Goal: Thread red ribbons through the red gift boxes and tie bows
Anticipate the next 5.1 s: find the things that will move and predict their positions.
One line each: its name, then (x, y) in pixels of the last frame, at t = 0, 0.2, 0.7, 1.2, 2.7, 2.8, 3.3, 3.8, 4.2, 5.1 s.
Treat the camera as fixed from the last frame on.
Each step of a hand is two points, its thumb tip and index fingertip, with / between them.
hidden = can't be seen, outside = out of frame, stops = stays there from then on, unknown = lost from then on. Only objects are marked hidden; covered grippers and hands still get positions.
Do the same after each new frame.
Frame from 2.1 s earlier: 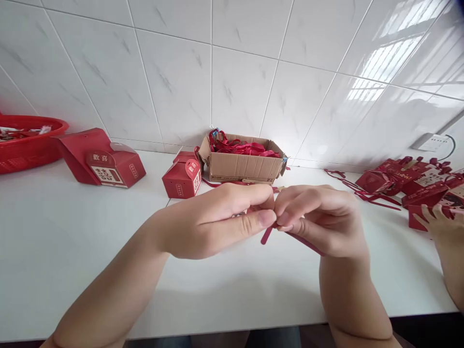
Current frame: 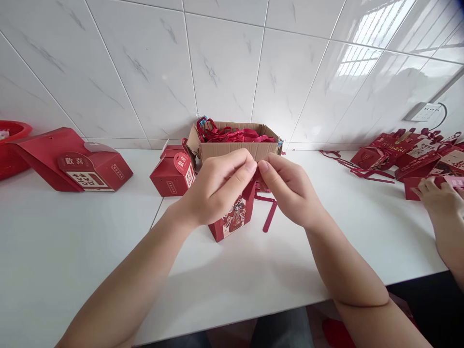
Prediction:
red ribbon strap: (258, 179) (258, 180) (260, 181) (262, 183) (251, 238) (247, 228) (236, 212) (236, 215) (234, 215) (224, 185)
left hand: (254, 164)/(245, 186) (257, 166)/(246, 188) (256, 168)/(244, 187) (260, 167)/(250, 185) (235, 204)/(232, 181) (234, 203)/(234, 181) (238, 199)/(235, 197) (236, 201)/(231, 206) (234, 199)/(231, 196) (215, 195)/(220, 183)
right hand: (260, 163)/(273, 186) (259, 163)/(271, 185) (256, 167)/(265, 189) (262, 164)/(270, 188) (258, 208)/(250, 214) (257, 210)/(248, 219) (246, 201)/(239, 207) (243, 201)/(237, 204) (241, 197)/(240, 198) (241, 196)/(240, 195)

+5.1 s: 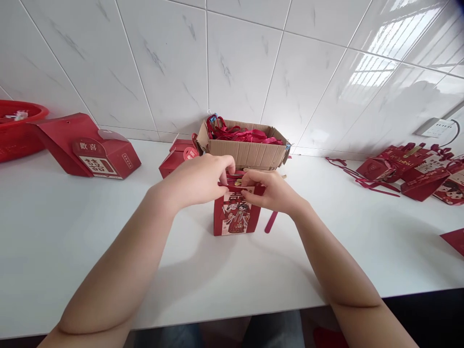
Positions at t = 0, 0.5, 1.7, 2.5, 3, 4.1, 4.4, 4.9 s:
red gift box with illustrated front: (236, 210) (236, 209) (242, 181) (244, 184) (245, 183) (253, 181) stops
red ribbon strap: (233, 182) (228, 171) (243, 167) (244, 173) (243, 171) (236, 185) (235, 187) (240, 177)
left hand: (225, 191)/(230, 180) (227, 166)/(224, 157) (251, 162)/(254, 163) (242, 171)/(254, 176) (235, 172)/(247, 178) (243, 173)/(245, 184) (248, 171)/(246, 184) (247, 164)/(251, 173)
right hand: (249, 194)/(248, 193) (244, 196)/(247, 195) (264, 176)/(247, 185) (261, 176)/(246, 183) (263, 173)/(249, 183) (251, 180)/(247, 172) (250, 184)/(245, 177) (256, 170)/(249, 165)

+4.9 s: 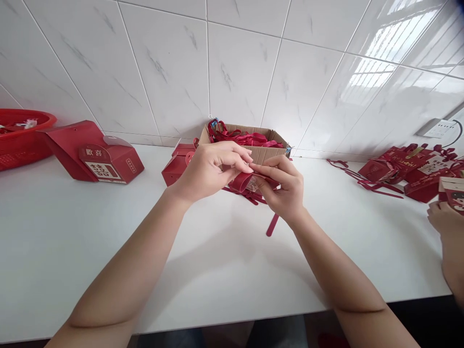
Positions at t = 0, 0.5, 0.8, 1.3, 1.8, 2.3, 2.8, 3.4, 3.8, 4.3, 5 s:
red gift box with illustrated front: (252, 182) (252, 181) (250, 185) (247, 189) (245, 197) (294, 173) (304, 171) (301, 166) stops
red ribbon strap: (241, 181) (244, 177) (246, 174) (249, 162) (249, 156) (300, 142) (315, 153) (308, 148) stops
small red gable box: (112, 161) (112, 161) (112, 161) (112, 161) (112, 161) (112, 161) (112, 161) (115, 162) (123, 160) (136, 163) (154, 167)
plain red gift box: (71, 147) (71, 147) (71, 147) (71, 147) (71, 147) (71, 147) (71, 147) (71, 147) (71, 147) (71, 147) (91, 150)
left hand: (247, 168)/(251, 176) (251, 167)/(255, 172) (248, 171)/(254, 173) (248, 169)/(252, 159) (248, 167)/(242, 148) (208, 121)/(179, 107) (213, 126)/(181, 107) (133, 157)/(86, 168) (138, 173)/(107, 173) unknown
right hand: (256, 174)/(249, 168) (259, 171)/(253, 168) (260, 169)/(257, 171) (258, 170)/(258, 173) (251, 171)/(255, 169) (301, 154)/(304, 153) (298, 176)/(321, 171) (287, 181)/(316, 181) (287, 182)/(313, 181) stops

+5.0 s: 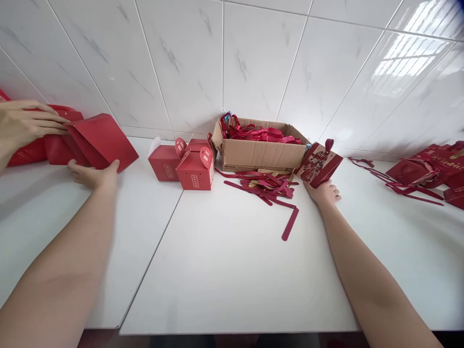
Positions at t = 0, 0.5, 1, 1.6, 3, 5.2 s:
plain red gift box: (103, 143) (113, 145) (174, 173) (261, 212) (251, 207) (251, 207)
left hand: (120, 161)/(78, 162) (132, 164)/(101, 161) unknown
right hand: (303, 182)/(328, 181) (303, 182)/(327, 181) (309, 176)/(341, 179) (319, 153)/(336, 140) (266, 160)/(257, 160) (257, 137)/(252, 128)

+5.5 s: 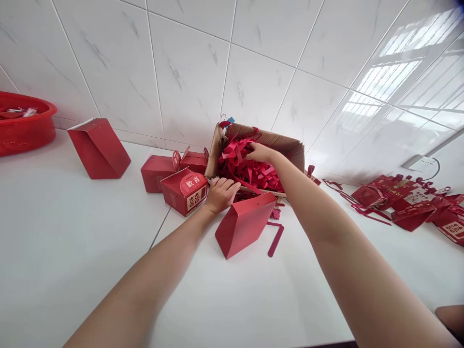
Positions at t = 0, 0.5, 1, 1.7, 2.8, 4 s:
open cardboard box: (257, 164) (256, 163) (256, 166) (252, 175) stops
bunch of red satin ribbons: (251, 166) (256, 163) (249, 166) (254, 152) (273, 164) (257, 158)
left hand: (237, 187)/(240, 185) (236, 188)/(239, 185) (235, 188)/(238, 185) (236, 179)/(241, 174) (249, 150)/(253, 152) (247, 118)/(245, 113)
right hand: (243, 159)/(242, 149) (272, 153)/(283, 159) (256, 168)/(259, 166) (277, 144)/(274, 143) (274, 152)/(272, 151) unknown

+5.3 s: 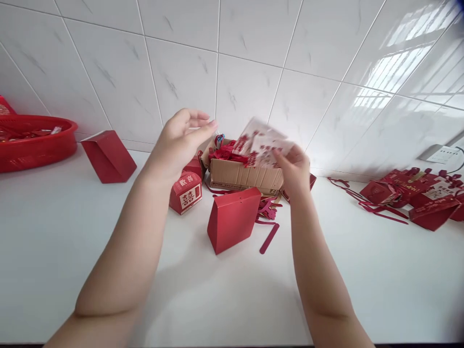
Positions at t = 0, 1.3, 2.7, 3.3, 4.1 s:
white card with red print: (267, 147) (257, 183) (256, 174) (253, 183) (249, 203)
left hand: (215, 123)/(212, 120) (231, 203)/(232, 199) (236, 201)/(234, 199) (241, 208)/(238, 187) (234, 206)/(239, 179)
right hand: (278, 150)/(279, 145) (269, 179)/(267, 171) (268, 183)/(264, 163) (271, 197)/(261, 172) (260, 203)/(251, 193)

